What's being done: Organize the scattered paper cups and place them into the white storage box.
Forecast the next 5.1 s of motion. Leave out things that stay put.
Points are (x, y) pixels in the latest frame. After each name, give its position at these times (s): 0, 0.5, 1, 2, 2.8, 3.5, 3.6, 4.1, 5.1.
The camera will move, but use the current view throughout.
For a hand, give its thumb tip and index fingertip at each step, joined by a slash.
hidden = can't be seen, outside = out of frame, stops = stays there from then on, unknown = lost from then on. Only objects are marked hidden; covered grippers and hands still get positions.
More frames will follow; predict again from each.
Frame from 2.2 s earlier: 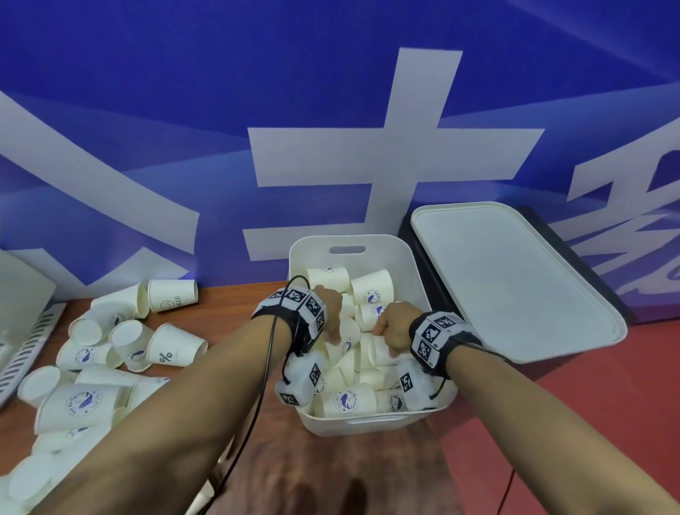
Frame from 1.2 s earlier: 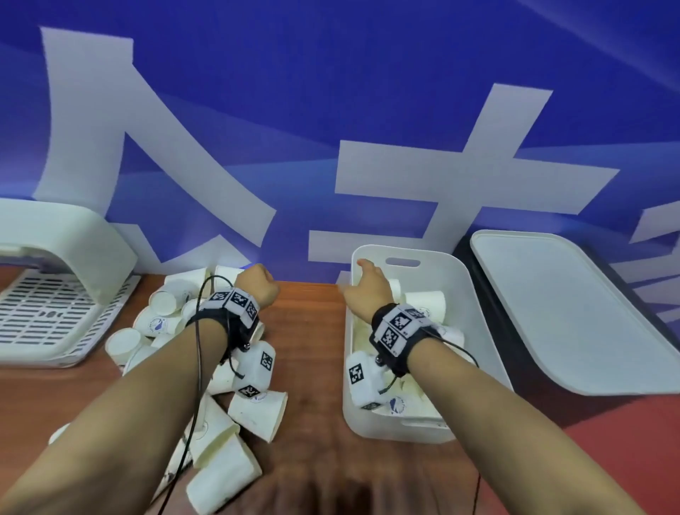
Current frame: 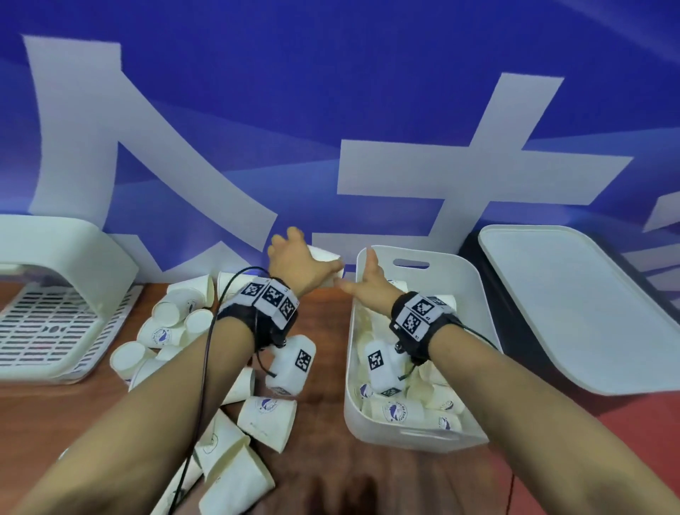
white paper cup with percent mark: (324, 260) (413, 326) (407, 373) (394, 386) (395, 379) stops
left hand: (343, 261)/(301, 239) (407, 313)/(396, 294) (399, 351)/(390, 332) (397, 372)/(384, 350) (380, 378)/(380, 340) (390, 381)/(386, 361) (391, 378)/(388, 356) (384, 355)/(370, 335) (375, 327)/(369, 314)
right hand: (332, 282)/(367, 246) (401, 348)/(406, 314) (400, 390)/(403, 350) (397, 395)/(390, 355) (424, 380)/(434, 337) (438, 384)/(414, 349) (433, 383)/(418, 346) (423, 369)/(439, 328) (437, 338)/(456, 299)

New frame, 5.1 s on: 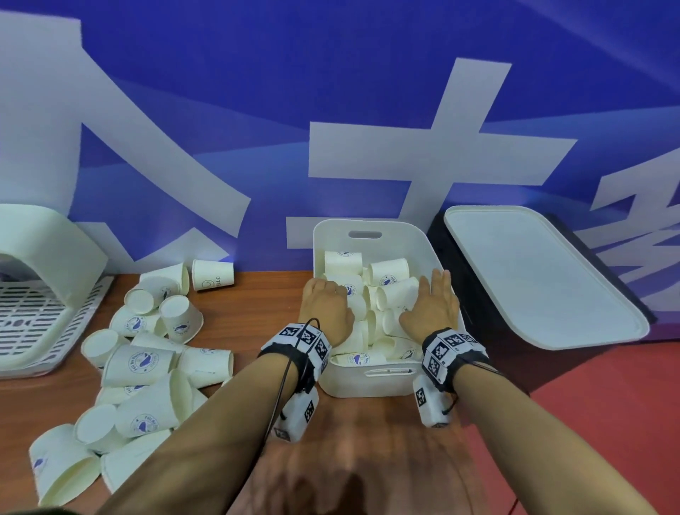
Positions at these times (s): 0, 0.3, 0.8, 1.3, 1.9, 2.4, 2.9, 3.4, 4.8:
small white paper cup with blue logo: (234, 391) (234, 391) (234, 391) (234, 391) (252, 404) (265, 330) (397, 289) (416, 331) (415, 322)
left hand: (349, 302)/(343, 291) (370, 295)/(364, 288) (367, 298)/(369, 284) (253, 352)/(245, 332) (245, 387)/(240, 367) (265, 351)/(258, 322) (400, 308)/(386, 275) (380, 338)/(373, 312) (313, 277)/(311, 272)
right hand: (408, 311)/(424, 275) (424, 307)/(433, 268) (401, 295)/(408, 260) (294, 326)/(286, 298) (254, 392)/(260, 364) (278, 322)/(261, 303) (390, 307)/(388, 268) (426, 333)/(427, 315) (443, 323)/(432, 330)

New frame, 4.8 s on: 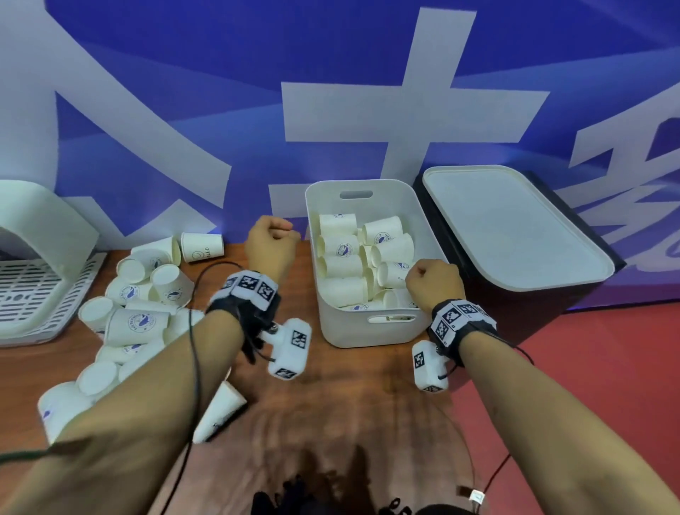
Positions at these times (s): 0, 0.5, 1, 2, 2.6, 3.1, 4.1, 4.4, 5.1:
large white paper cup with blue logo: hidden hidden hidden (373, 259) (364, 294) stops
white paper cup with blue logo: (186, 324) (186, 324) (186, 324) (186, 324) (186, 324) (186, 324) (184, 315) (183, 312) (311, 211)
left hand: (294, 235)/(291, 229) (202, 335)/(202, 308) (197, 339)/(190, 309) (348, 239)/(350, 234) (333, 275)/(345, 276) (315, 251)/(331, 237) unknown
right hand: (420, 274)/(410, 282) (305, 260)/(298, 256) (294, 268)/(286, 268) (384, 276)/(385, 234) (382, 284)/(363, 283) (387, 277)/(375, 274) (396, 263)/(390, 274) (396, 265)/(391, 274) (398, 272)/(392, 282)

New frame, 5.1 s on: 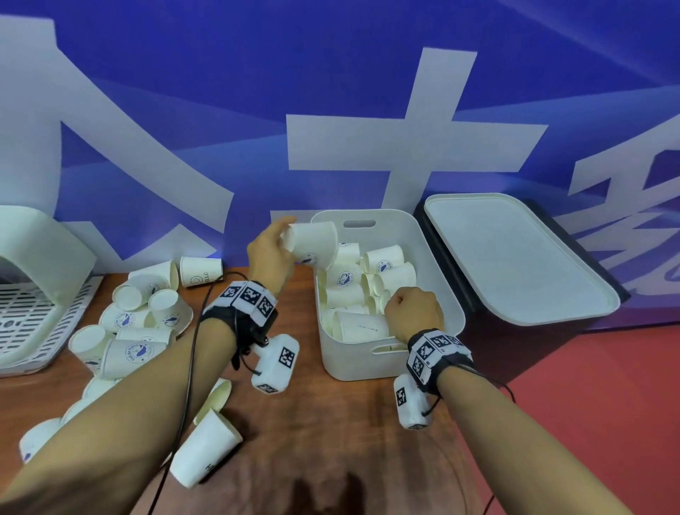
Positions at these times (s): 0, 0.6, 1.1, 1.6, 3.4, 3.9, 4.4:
white paper cup with blue logo: (312, 243) (364, 294) (367, 292) (353, 280) (349, 293) stops
left hand: (281, 250)/(292, 220) (333, 291)/(355, 276) (379, 329)/(360, 281) (366, 324)/(355, 286) unknown
right hand: (401, 303)/(394, 313) (387, 291)/(386, 270) (385, 293)/(374, 283) (391, 299)/(377, 294) (401, 300)/(393, 309) stops

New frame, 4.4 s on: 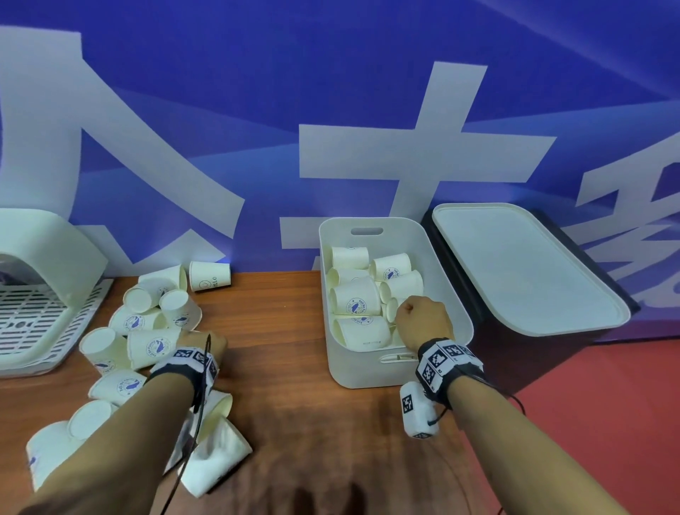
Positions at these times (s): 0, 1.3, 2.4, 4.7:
white paper cup with blue logo: (153, 347) (153, 347) (153, 347) (204, 320)
left hand: (210, 354)/(210, 353) (340, 259)/(325, 241) (364, 261)/(354, 232) (200, 323)/(186, 323)
right hand: (409, 307)/(401, 317) (406, 294)/(401, 300) (406, 298)/(401, 303) (411, 306)/(406, 319)

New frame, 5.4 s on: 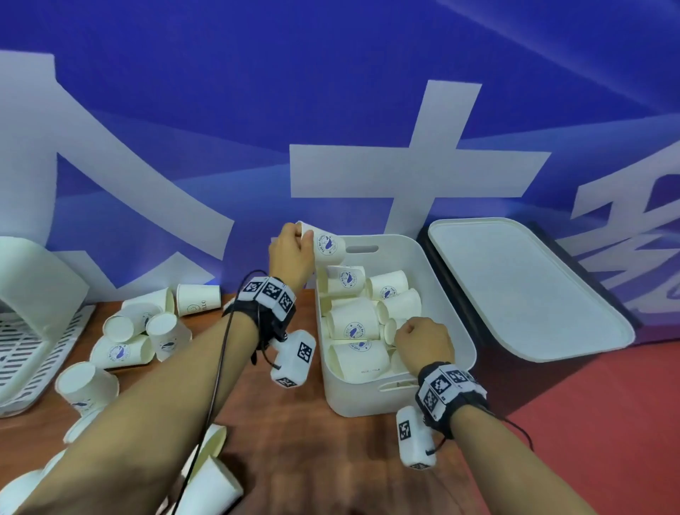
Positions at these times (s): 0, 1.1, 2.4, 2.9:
white paper cup with blue logo: (323, 245) (348, 254) (340, 260) (340, 260)
left hand: (305, 231)/(303, 236) (370, 298)/(358, 253) (301, 284)/(279, 258) unknown
right hand: (409, 329)/(402, 342) (397, 317)/(397, 328) (402, 331)/(403, 342) (415, 353)/(411, 362)

